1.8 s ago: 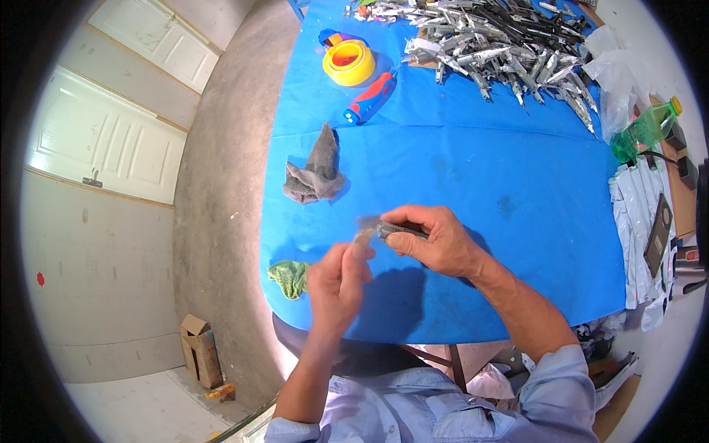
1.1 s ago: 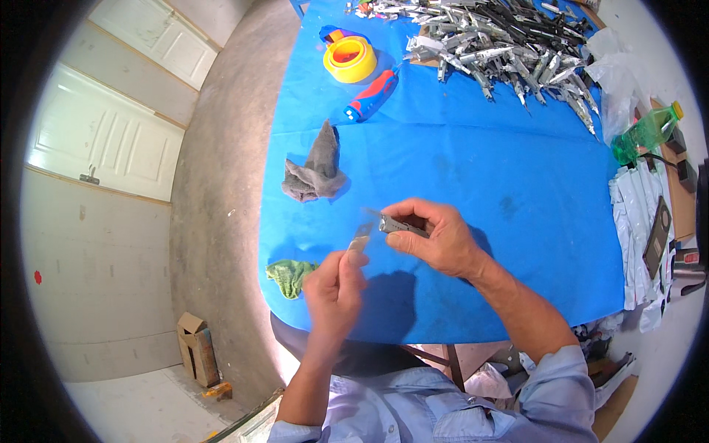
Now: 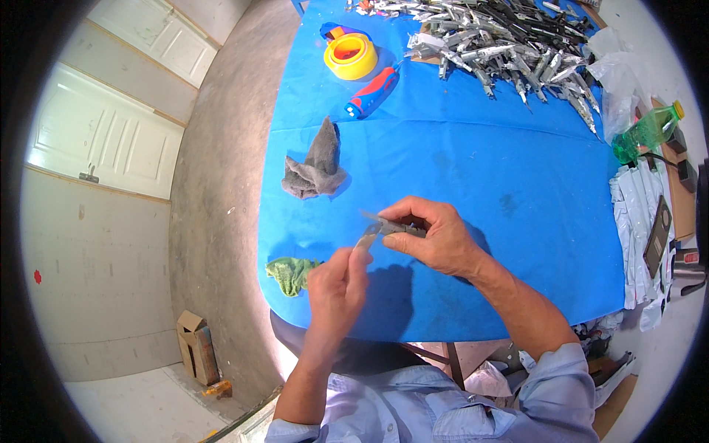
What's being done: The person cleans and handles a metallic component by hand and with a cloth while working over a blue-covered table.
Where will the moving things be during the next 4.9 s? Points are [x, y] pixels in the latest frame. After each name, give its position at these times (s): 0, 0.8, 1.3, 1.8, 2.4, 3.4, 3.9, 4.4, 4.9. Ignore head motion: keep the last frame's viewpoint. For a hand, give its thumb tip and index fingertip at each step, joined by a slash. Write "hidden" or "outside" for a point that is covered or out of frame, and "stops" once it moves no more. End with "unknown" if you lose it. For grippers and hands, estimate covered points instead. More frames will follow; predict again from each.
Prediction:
silver metal component: [397, 227] [399, 222] [409, 201] [426, 184] [433, 181] [404, 209] [407, 213] [383, 240] [379, 245]
flat metal blade: [364, 243] [331, 244] [285, 234] [292, 225] [290, 214] stops
green cloth: [289, 275] [289, 275] [289, 275] [289, 275] [289, 275] [289, 275] [289, 275] [303, 274] [405, 261]
left hand: [360, 249]/[366, 261] [326, 252]/[337, 258] [287, 242]/[285, 238] [293, 228]/[294, 217] [290, 227]/[278, 214] [397, 258]/[394, 263] [355, 275]/[352, 273] [308, 277]/[299, 267] [383, 261]/[382, 244]
right hand: [388, 241]/[379, 221] [390, 235]/[383, 215] [407, 208]/[395, 190] [424, 189]/[415, 169] [436, 164]/[424, 160] [410, 194]/[392, 189] [411, 195]/[404, 190] [390, 249]/[391, 228] [395, 256]/[387, 242]

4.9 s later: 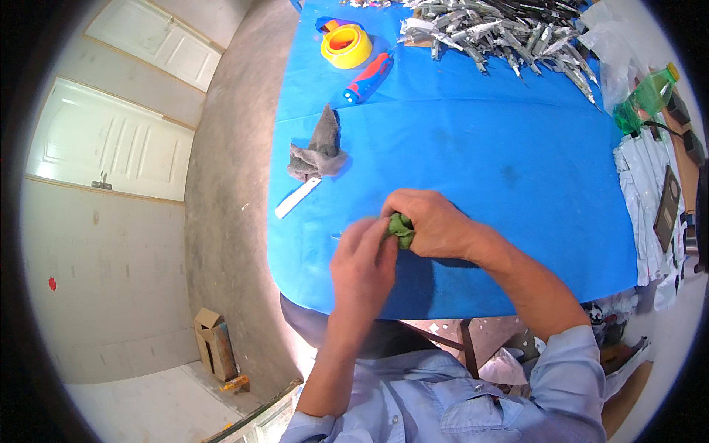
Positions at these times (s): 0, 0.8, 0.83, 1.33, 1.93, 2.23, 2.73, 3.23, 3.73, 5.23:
green cloth: [400, 229] [341, 236] [350, 235] [372, 228] [344, 231] [389, 230] [350, 226] [369, 229] [350, 225] [343, 226]
left hand: [385, 238]/[383, 220] [342, 242]/[332, 224] [349, 241]/[340, 222] [364, 231]/[360, 217] [338, 233]/[333, 220] [378, 237]/[374, 223] [349, 230]/[343, 220] [362, 237]/[357, 223] [349, 228]/[344, 220] [340, 229]/[333, 221]

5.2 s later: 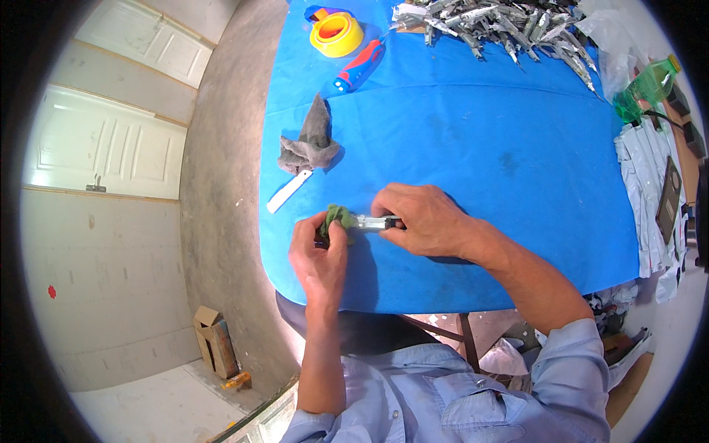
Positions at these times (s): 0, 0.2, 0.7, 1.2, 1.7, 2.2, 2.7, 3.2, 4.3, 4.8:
green cloth: [337, 220] [372, 223] [346, 220] [333, 220] [371, 222] [335, 218] [387, 224] [351, 218] [347, 215] [327, 214]
left hand: [334, 222]/[327, 214] [366, 229]/[359, 217] [344, 222]/[336, 214] [332, 224]/[326, 217] [364, 228]/[356, 217] [331, 218]/[328, 216] [381, 231]/[373, 220] [350, 221]/[340, 214] [345, 218]/[338, 209] [320, 210]/[320, 208]

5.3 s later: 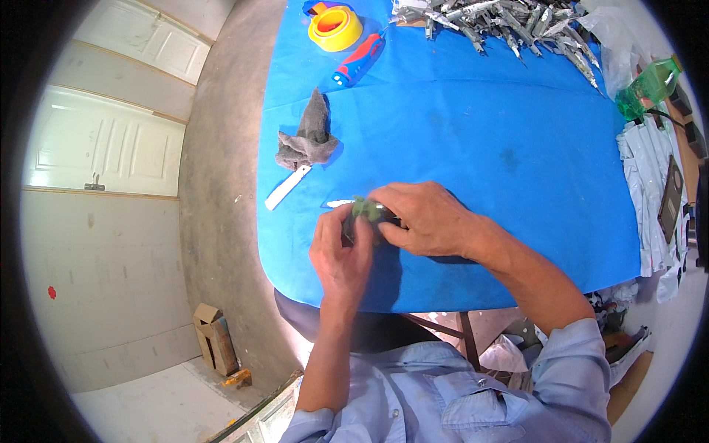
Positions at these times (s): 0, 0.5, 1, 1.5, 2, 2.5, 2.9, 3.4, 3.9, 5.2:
green cloth: [363, 214] [336, 209] [382, 212] [351, 207] [342, 215] [369, 210] [343, 213] [373, 208] [342, 211] [352, 207]
left hand: [359, 216]/[351, 205] [334, 204]/[329, 201] [374, 218]/[367, 206] [347, 206]/[339, 201] [333, 206]/[330, 204] [364, 210]/[356, 203] [335, 207]/[329, 203] [368, 209]/[360, 201] [334, 202]/[331, 201] [344, 201]/[340, 197]
right hand: [387, 221]/[384, 209] [384, 217]/[383, 204] [390, 215]/[378, 199] [387, 212]/[381, 200] [384, 215]/[377, 198] [387, 212]/[380, 201] [386, 214]/[378, 199] [387, 212]/[382, 202] [388, 211]/[378, 194] [393, 209]/[383, 188]

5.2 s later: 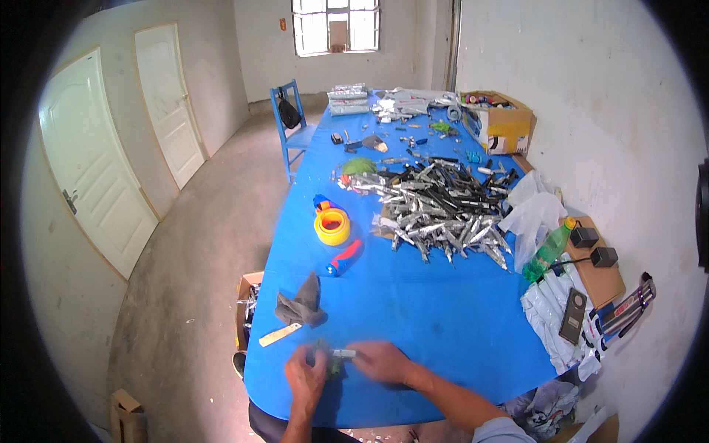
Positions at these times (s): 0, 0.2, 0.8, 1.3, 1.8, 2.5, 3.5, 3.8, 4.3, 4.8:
silver metal component: [345, 353] [348, 347] [349, 348] [355, 357] [351, 390] [344, 384] [360, 392] [350, 386] [356, 392] [356, 390]
green cloth: [326, 357] [353, 351] [333, 353] [337, 360] [332, 384] [353, 393] [347, 384] [360, 396] [339, 383] [338, 385]
left hand: [321, 351]/[317, 349] [352, 353]/[346, 348] [327, 348]/[321, 345] [335, 363]/[329, 356] [324, 382]/[322, 376] [348, 397]/[344, 388] [340, 388]/[337, 379] [351, 398]/[347, 390] [334, 384]/[329, 380] [329, 381]/[324, 376]
right hand: [355, 361]/[348, 347] [360, 358]/[354, 347] [362, 355]/[354, 343] [359, 362]/[354, 351] [359, 400]/[359, 389] stops

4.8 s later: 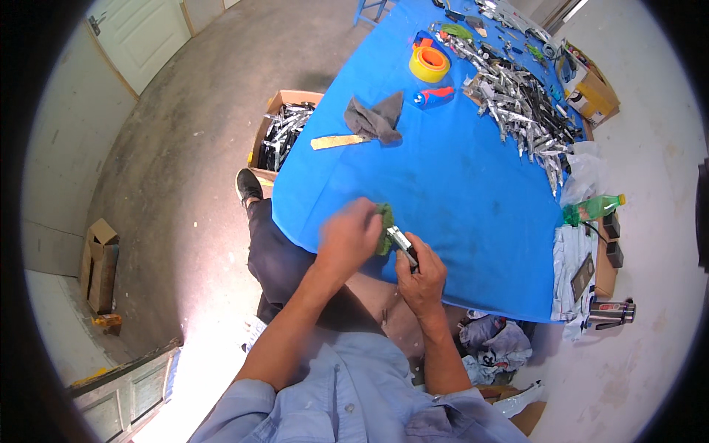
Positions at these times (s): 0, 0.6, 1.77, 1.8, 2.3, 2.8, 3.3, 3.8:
silver metal component: [399, 237] [423, 239] [389, 272] [390, 272] [401, 256] [410, 253] stops
green cloth: [384, 225] [378, 247] [386, 230] [381, 228] [405, 271] [398, 262] [384, 273] [408, 274]
left hand: [376, 216]/[371, 209] [376, 246]/[375, 238] [377, 233]/[376, 222] [373, 229]/[370, 218] [395, 272]/[395, 260] [385, 266]/[386, 255] [373, 276]/[372, 266] [395, 277]/[396, 267]
right hand: [403, 253]/[408, 234] [447, 226]/[429, 233] [400, 235]/[380, 251] [399, 237]/[379, 254] [415, 225]/[389, 237] [424, 218]/[398, 234] [415, 214]/[401, 234] [414, 215]/[401, 234]

